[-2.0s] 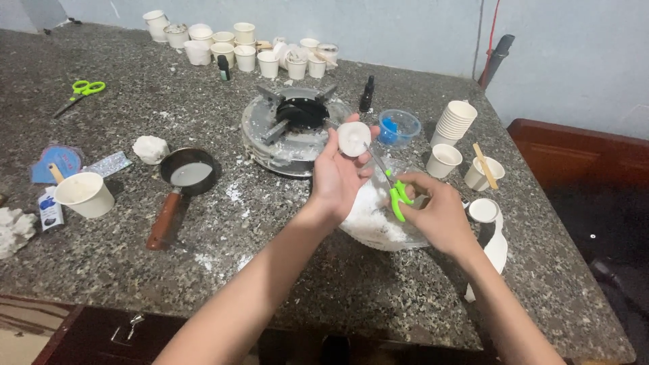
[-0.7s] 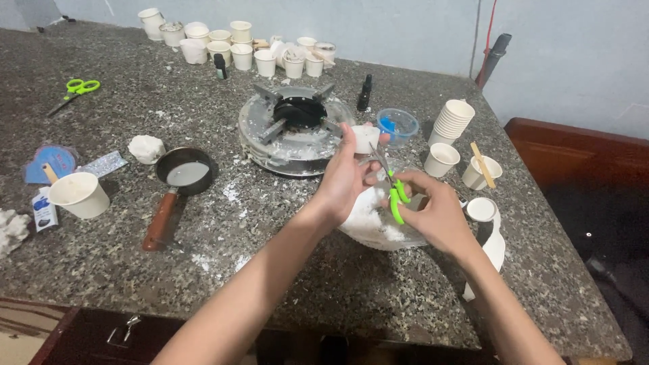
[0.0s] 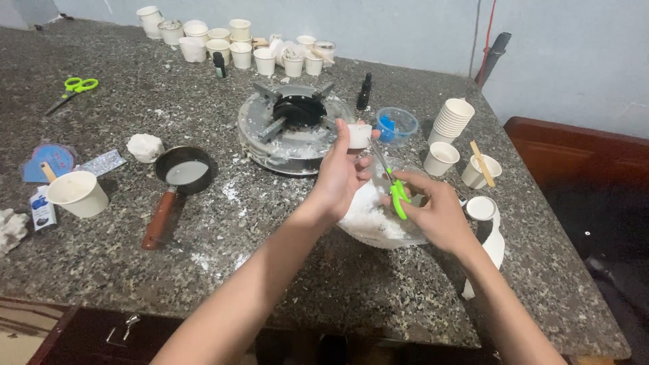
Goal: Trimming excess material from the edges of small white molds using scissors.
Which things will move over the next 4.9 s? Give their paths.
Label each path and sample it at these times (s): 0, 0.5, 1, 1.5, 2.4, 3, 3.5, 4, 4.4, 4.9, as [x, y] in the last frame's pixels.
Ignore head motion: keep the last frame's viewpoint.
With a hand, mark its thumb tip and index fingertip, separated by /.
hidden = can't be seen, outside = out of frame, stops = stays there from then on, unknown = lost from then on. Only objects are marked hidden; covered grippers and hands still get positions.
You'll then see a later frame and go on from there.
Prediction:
left hand: [336, 119]/[366, 124] [327, 121]/[375, 127] [334, 122]/[372, 126] [343, 119]/[366, 124] [328, 120]/[367, 124] [340, 122]/[375, 126] [350, 121]/[372, 125] [339, 121]/[369, 125] [331, 123]/[371, 125] [348, 121]/[373, 124]

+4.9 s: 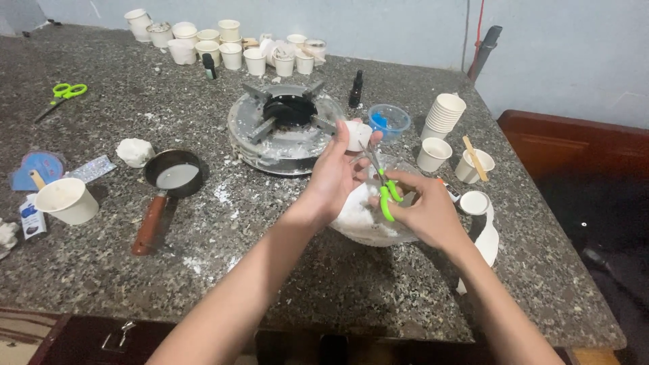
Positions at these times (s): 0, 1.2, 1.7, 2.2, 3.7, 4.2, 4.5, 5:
small white wax mold: [358, 136] [347, 133] [339, 138] [347, 140] [353, 134] [350, 134] [355, 135] [356, 136]
left hand: [336, 120]/[363, 122] [321, 119]/[360, 122] [315, 128]/[353, 126] [324, 126]/[343, 119] [341, 115]/[352, 115] [338, 117]/[357, 117] [343, 119]/[355, 115] [347, 121]/[352, 113]
right hand: [379, 201]/[382, 175] [381, 201]/[384, 175] [387, 204]/[378, 174] [390, 205]/[382, 175] [404, 201]/[390, 174] [396, 203]/[387, 178] [396, 206]/[385, 178] [402, 205]/[388, 179]

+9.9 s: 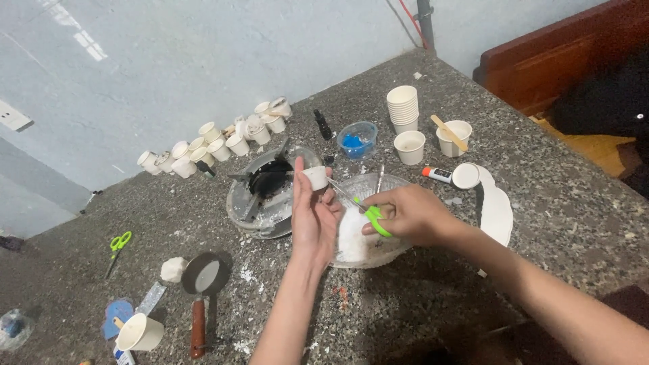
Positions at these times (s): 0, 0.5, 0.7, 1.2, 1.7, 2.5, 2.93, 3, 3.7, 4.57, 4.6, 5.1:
left hand: [300, 175]/[301, 162] [290, 178]/[312, 163] [292, 178]/[309, 162] [297, 176]/[307, 160] [292, 176]/[305, 160] [289, 180]/[319, 165] [302, 177]/[311, 164] stops

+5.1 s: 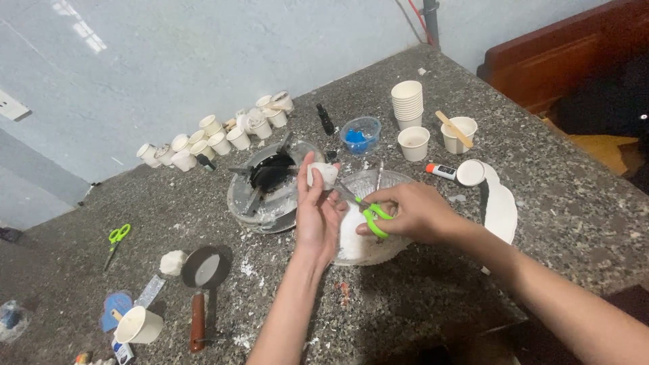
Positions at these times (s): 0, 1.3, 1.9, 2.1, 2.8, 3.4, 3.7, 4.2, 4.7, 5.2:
left hand: [313, 169]/[313, 155] [290, 172]/[314, 157] [295, 170]/[318, 158] [291, 170]/[318, 157] [288, 177]/[320, 159] [305, 174]/[317, 158] [311, 176]/[317, 157] [303, 174]/[313, 156] [290, 173]/[315, 158] [290, 180]/[323, 167]

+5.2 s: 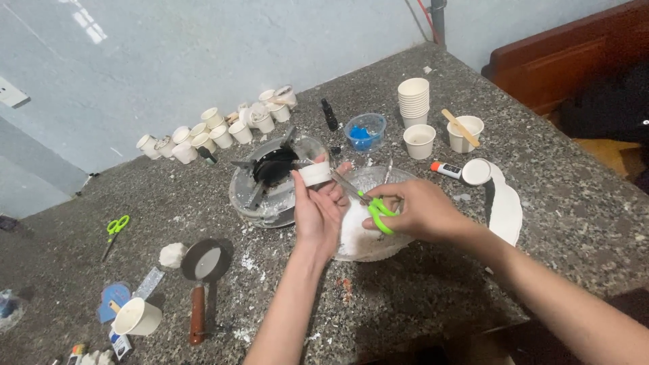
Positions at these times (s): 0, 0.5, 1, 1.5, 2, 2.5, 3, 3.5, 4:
small white wax mold: [315, 173] [318, 175] [319, 177] [314, 178] [321, 176] [312, 180] [324, 173] [329, 172] [320, 174]
left hand: [295, 175]/[327, 162] [293, 168]/[326, 155] [298, 164]/[328, 157] [288, 168]/[329, 156] [297, 163]/[331, 155] [284, 173]/[322, 156] [303, 169]/[316, 151] [318, 167]/[325, 154] [303, 166]/[315, 160]

